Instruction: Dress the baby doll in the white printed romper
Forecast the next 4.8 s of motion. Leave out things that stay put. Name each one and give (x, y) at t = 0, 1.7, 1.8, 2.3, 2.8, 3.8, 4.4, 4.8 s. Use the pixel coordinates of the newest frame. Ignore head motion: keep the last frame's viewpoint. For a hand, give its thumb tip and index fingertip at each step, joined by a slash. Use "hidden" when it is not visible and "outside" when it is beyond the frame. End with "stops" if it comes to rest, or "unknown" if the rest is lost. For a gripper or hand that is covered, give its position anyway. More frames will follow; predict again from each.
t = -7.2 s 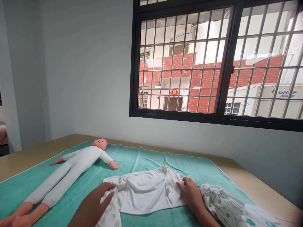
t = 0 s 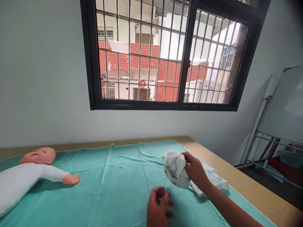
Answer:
white baby pants with teal print: (176, 168) (122, 169) (116, 171) (162, 146) (183, 156) (148, 195) stops
white romper top with teal print: (212, 181) (212, 181) (212, 181) (212, 181) (212, 181) (144, 176) (95, 197) (48, 216)
right hand: (180, 159)/(177, 158) (134, 142)/(134, 147) (126, 149)/(127, 150) (165, 134)/(165, 133) (169, 159)/(168, 156) (163, 129)/(161, 133) (145, 146)/(148, 148) (122, 171)/(124, 159)

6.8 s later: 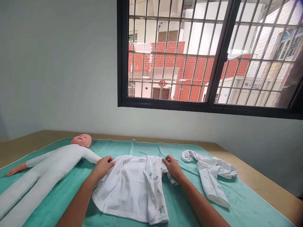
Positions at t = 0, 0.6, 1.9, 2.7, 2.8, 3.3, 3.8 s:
white romper top with teal print: (135, 187) (137, 185) (144, 188) (142, 190) stops
left hand: (114, 163)/(112, 166) (131, 182)/(132, 184) (130, 216)/(134, 215) (106, 187)/(104, 184) (105, 187)/(104, 187) (101, 193)/(103, 186) (106, 195)/(109, 198)
right hand: (163, 159)/(164, 163) (148, 175)/(149, 175) (173, 172)/(179, 176) (177, 181)/(185, 187) (181, 184)/(189, 191) (187, 178)/(192, 189) (167, 173)/(162, 172)

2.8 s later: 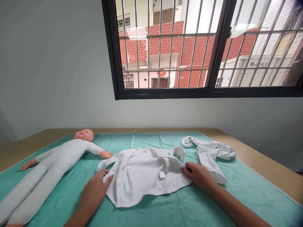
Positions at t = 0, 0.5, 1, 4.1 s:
baby doll with white cloth body: (63, 157) (63, 157) (63, 157) (158, 163)
white romper top with teal print: (144, 175) (145, 176) (144, 176) (126, 182)
left hand: (110, 175)/(109, 174) (105, 179)/(107, 173) (111, 181)/(114, 183) unknown
right hand: (181, 167)/(189, 172) (186, 162)/(191, 170) (167, 158)/(163, 157) (164, 145)/(160, 139)

